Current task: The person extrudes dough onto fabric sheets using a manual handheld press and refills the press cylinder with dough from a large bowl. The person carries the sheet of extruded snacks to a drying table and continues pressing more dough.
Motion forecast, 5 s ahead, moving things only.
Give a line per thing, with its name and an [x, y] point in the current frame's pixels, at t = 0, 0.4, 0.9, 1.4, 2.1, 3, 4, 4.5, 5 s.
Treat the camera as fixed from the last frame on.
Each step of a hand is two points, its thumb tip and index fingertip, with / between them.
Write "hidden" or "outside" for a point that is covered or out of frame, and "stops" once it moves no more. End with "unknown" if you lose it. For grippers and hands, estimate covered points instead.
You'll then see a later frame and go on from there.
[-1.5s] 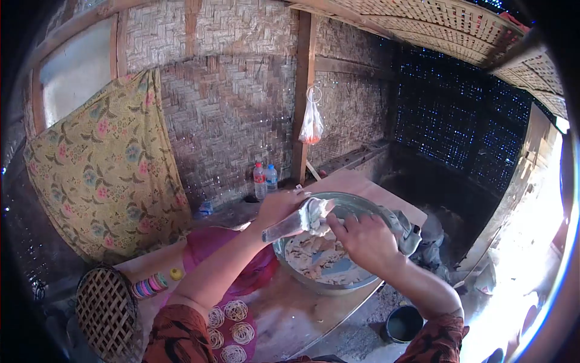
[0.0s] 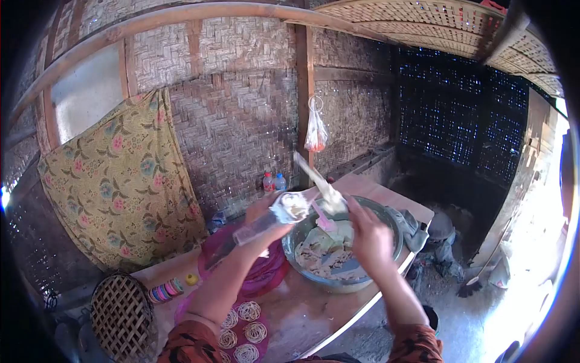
brass press cylinder with wooden handles: [288, 209] [285, 206] [219, 209] [168, 294] [204, 345] [167, 291] [165, 293] [157, 290] [153, 311]
wooden press plunger with handles: [234, 245] [234, 245] [234, 245] [246, 308] [205, 322] [182, 266] [179, 274] [175, 267] [166, 291]
dough-covered scraper knife: [328, 193] [316, 217] [344, 271] [314, 296] hidden hidden hidden hidden hidden
left hand: [296, 215]/[289, 199] [292, 208]/[282, 192] [236, 212]/[229, 203] [177, 292]/[170, 286] [217, 360]/[213, 349] [130, 266]/[137, 257] [126, 272]/[133, 266] [112, 259]/[121, 259] [108, 292]/[113, 290]
right hand: [353, 225]/[345, 202] [333, 239]/[329, 228] [354, 262]/[356, 254] [242, 285]/[217, 311] [203, 352]/[183, 312] [178, 274]/[186, 292] [178, 281]/[189, 292] [181, 280]/[191, 291] [174, 294]/[190, 303]

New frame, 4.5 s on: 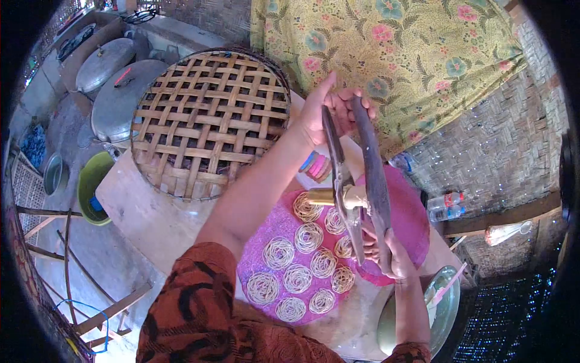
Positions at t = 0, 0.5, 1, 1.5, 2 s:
brass press cylinder with wooden handles: [340, 196] [296, 209] [291, 216] [285, 207] [262, 281]
wooden press plunger with handles: [376, 189] [326, 191] [321, 197] [310, 195] [306, 264]
left hand: [328, 73]/[348, 97] [248, 90]/[268, 105] [236, 96]/[258, 115] [247, 91]/[266, 114] [158, 94]/[192, 150]
right hand: [384, 234]/[357, 232] [355, 232]/[347, 252] [349, 241]/[337, 246] [330, 233]/[319, 239] [345, 303]/[316, 292]

